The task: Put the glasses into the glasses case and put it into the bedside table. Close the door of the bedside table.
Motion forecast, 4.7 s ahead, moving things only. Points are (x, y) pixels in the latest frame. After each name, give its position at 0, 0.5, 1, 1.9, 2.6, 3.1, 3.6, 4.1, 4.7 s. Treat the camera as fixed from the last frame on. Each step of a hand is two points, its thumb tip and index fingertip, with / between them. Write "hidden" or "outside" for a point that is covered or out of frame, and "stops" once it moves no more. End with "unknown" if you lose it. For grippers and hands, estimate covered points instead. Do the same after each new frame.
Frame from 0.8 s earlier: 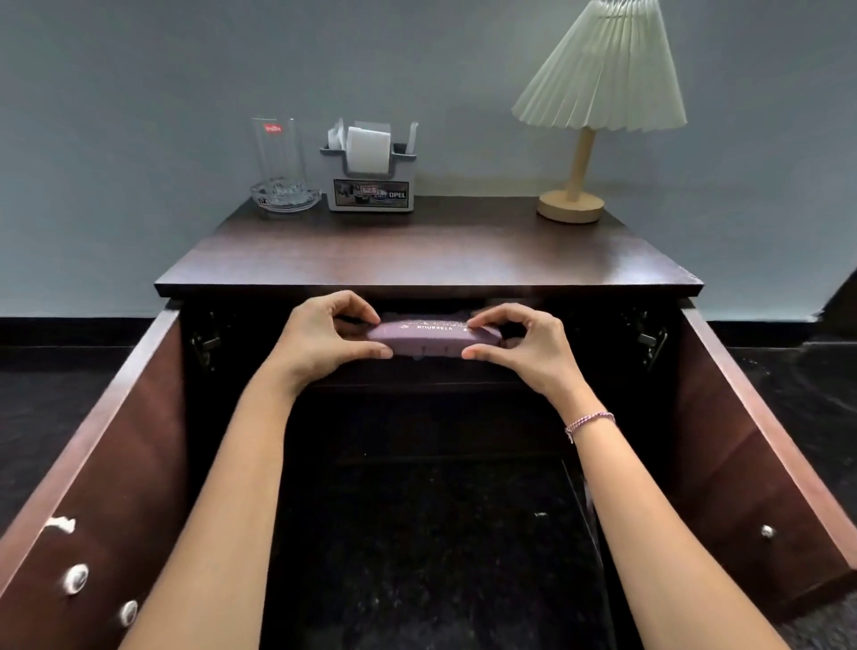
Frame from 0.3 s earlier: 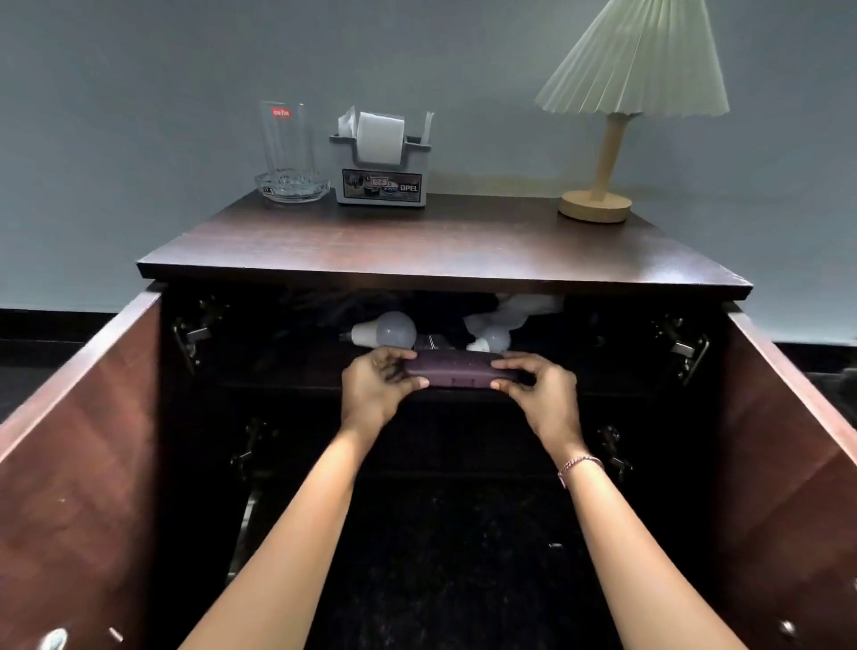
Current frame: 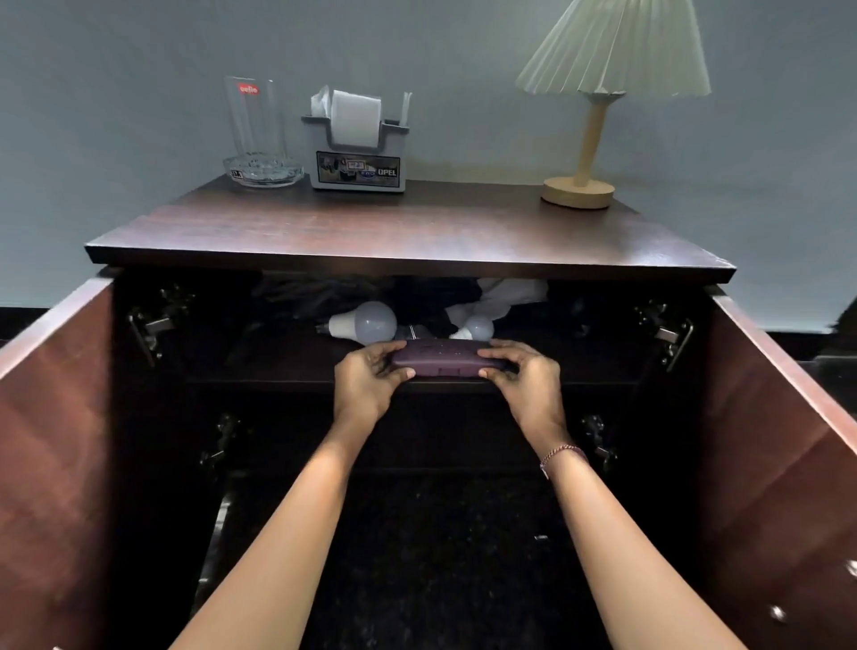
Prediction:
purple glasses case: (446, 358) (451, 347) (453, 342) (450, 330) stops
brown wooden cabinet door: (54, 469) (54, 469) (54, 469) (54, 469) (54, 469) (54, 469) (56, 499) (127, 486) (207, 451)
brown wooden cabinet door: (783, 476) (783, 476) (783, 476) (783, 476) (783, 476) (783, 476) (732, 476) (708, 468) (646, 421)
left hand: (412, 375)/(401, 343) (407, 362)/(403, 333) (420, 366)/(424, 328) (452, 380)/(424, 327) (254, 387)/(184, 243) (13, 541)/outside outside outside (258, 471)/(252, 505)
right hand: (482, 372)/(481, 350) (497, 360)/(485, 341) (490, 367)/(478, 342) (474, 384)/(484, 344) (657, 400)/(717, 289) (840, 608)/outside outside (771, 528)/(776, 546) (596, 453)/(636, 475)

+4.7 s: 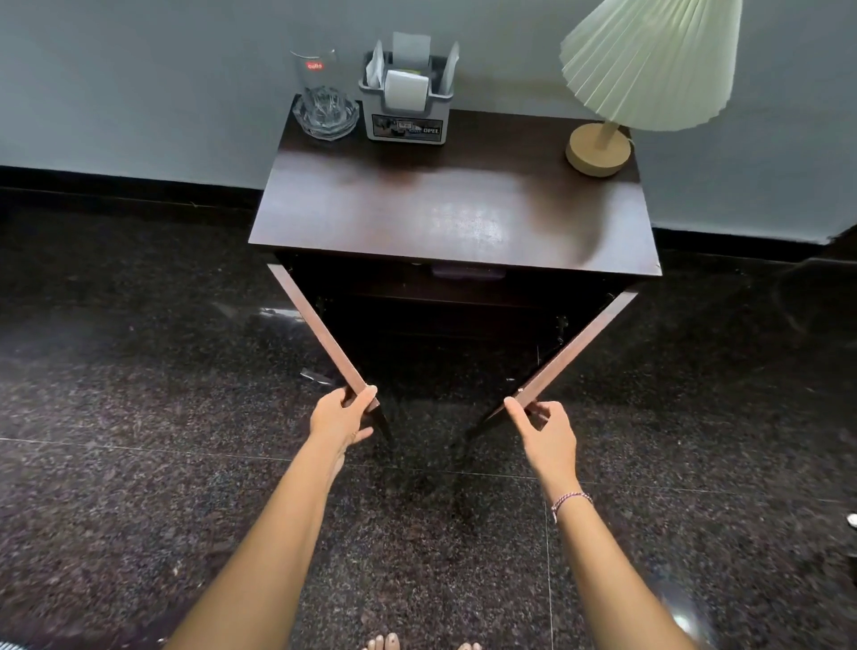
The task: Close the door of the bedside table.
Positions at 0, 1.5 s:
brown wooden cabinet door: (328, 346) (341, 294)
brown wooden cabinet door: (565, 359) (556, 310)
left hand: (371, 389)/(367, 394) (428, 300)/(420, 296)
right hand: (508, 400)/(527, 404) (467, 308)/(467, 302)

